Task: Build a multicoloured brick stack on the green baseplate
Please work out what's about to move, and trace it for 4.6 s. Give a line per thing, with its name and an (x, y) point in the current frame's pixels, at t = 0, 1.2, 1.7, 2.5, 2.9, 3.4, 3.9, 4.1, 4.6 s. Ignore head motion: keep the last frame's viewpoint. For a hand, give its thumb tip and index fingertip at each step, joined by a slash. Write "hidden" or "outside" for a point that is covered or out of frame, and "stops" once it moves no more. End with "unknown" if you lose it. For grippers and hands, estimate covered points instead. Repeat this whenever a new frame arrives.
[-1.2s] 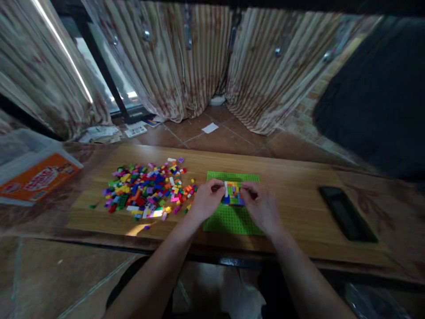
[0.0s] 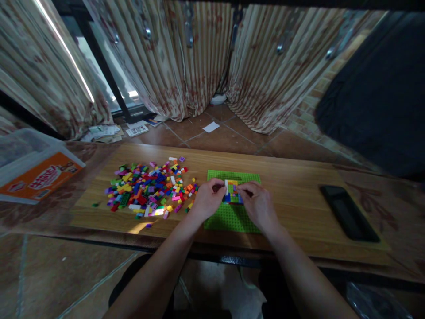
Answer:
small orange brick: hidden hidden (210, 181) (254, 184) (245, 189) (243, 190) (242, 188) (243, 187) (237, 192)
left hand: (225, 189)/(227, 187) (188, 190)/(191, 188) (207, 184)/(212, 178) (221, 183)/(223, 172) (223, 186)/(226, 179) stops
right hand: (239, 188)/(234, 194) (242, 187)/(239, 187) (249, 184)/(246, 181) (253, 184)/(254, 180) (248, 189)/(245, 189) (245, 192)/(242, 191) (243, 189)/(242, 191) (243, 189)/(242, 192) (239, 195)/(237, 195)

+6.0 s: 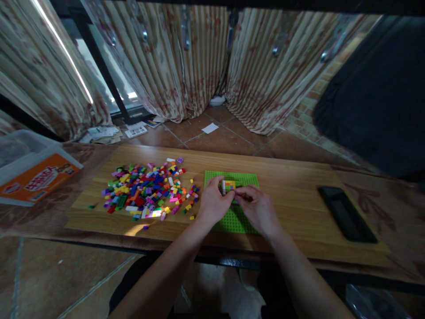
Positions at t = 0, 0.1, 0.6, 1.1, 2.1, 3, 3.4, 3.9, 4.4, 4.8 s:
small yellow brick: hidden hidden hidden hidden hidden (207, 199) (218, 197) (225, 196) (236, 189) (228, 194)
left hand: (231, 192)/(226, 178) (231, 192)/(224, 178) (231, 192)/(225, 179) (229, 186)/(222, 179) (187, 202)/(189, 203) (207, 201)/(206, 203) (219, 197)/(219, 196) (229, 196)/(225, 197) (224, 190)/(222, 190) (223, 191)/(223, 191)
right hand: (237, 195)/(231, 196) (237, 195)/(232, 196) (246, 189)/(241, 187) (250, 187)/(245, 185) (194, 218)/(192, 220) (207, 205)/(203, 198) (221, 199)/(213, 195) (229, 196)/(225, 199) (239, 192)/(235, 192) (231, 195)/(228, 195)

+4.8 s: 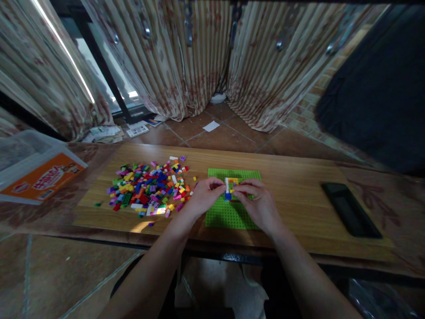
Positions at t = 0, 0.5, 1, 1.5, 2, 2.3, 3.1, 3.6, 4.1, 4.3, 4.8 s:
left hand: (226, 188)/(227, 188) (229, 190)/(227, 188) (228, 190)/(227, 188) (228, 190)/(226, 188) (224, 185)/(225, 187) (213, 178)/(216, 179) (220, 259)/(225, 236) (224, 275)/(225, 245) (157, 241)/(156, 223) (138, 227)/(132, 220) (145, 216)/(140, 203)
right hand: (234, 191)/(231, 191) (235, 192)/(231, 191) (241, 185)/(240, 183) (235, 186)/(235, 183) (255, 178)/(252, 180) (265, 182)/(261, 181) (265, 213)/(255, 205) (267, 227)/(258, 213) (267, 228)/(259, 214) (268, 228)/(260, 213) (255, 227)/(252, 214)

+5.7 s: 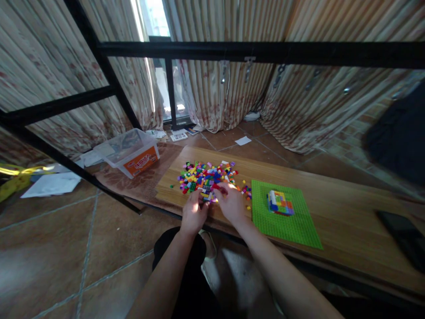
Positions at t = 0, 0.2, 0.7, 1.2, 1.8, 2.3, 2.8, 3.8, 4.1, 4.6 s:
red brick: (216, 187) (238, 207) (305, 212) (301, 212) (303, 210) (288, 198) (287, 198) (285, 197) (288, 200) (288, 200)
small red brick: hidden (201, 203) (213, 204) (215, 203) (215, 202) (215, 203) (217, 203) (216, 205) (214, 205) hidden
left hand: (205, 203)/(203, 191) (206, 202)/(203, 190) (220, 199)/(216, 191) (224, 198)/(219, 192) (223, 198)/(219, 192) (224, 198)/(219, 192) (225, 199)/(222, 193) (225, 200)/(223, 197) (223, 200)/(222, 197) (201, 199)/(200, 191)
right hand: (214, 190)/(214, 188) (237, 211)/(238, 207) (310, 217)/(301, 213) (301, 216)/(301, 212) (304, 213)/(301, 210) (292, 201)/(286, 197) (296, 196)/(292, 193) (283, 193)/(281, 190) (300, 193)/(292, 194) (255, 231)/(249, 226)

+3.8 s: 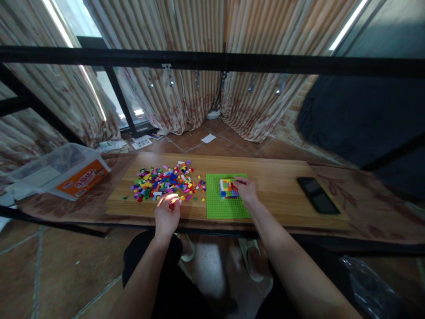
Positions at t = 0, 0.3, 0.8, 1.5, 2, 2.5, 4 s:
left hand: (178, 199)/(178, 197) (175, 200)/(176, 198) (155, 204)/(154, 197) (149, 186)/(141, 183) (167, 185)/(161, 180) (144, 189)/(150, 186) (222, 214)/(223, 204)
right hand: (232, 181)/(232, 179) (240, 179)/(238, 180) (206, 220)/(203, 217) (173, 213)/(165, 211) (185, 203)/(179, 198) (165, 224)/(159, 216) (231, 207)/(232, 202)

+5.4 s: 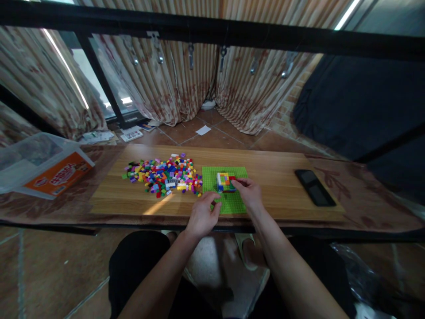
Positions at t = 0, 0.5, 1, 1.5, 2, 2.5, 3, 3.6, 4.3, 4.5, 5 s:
yellow brick: hidden hidden (180, 189) (180, 189) (180, 189) (207, 191) (235, 193) (235, 179) (237, 182) (224, 186) (214, 192)
left hand: (219, 203)/(222, 200) (218, 204)/(222, 202) (210, 202)/(214, 201) (163, 185)/(163, 180) (142, 189)/(141, 187) (149, 188)/(148, 185) (165, 189)/(164, 185) (179, 186)/(176, 184) (181, 185)/(179, 183) (201, 191)/(203, 190) (218, 194)/(219, 193)
right hand: (232, 180)/(234, 181) (230, 181)/(233, 181) (239, 178)/(238, 182) (216, 208)/(214, 206) (187, 196)/(183, 193) (178, 188)/(176, 188) (233, 194)/(233, 194) (235, 181)/(234, 181) (237, 184)/(236, 186) (224, 190)/(221, 192) (233, 189)/(234, 184)

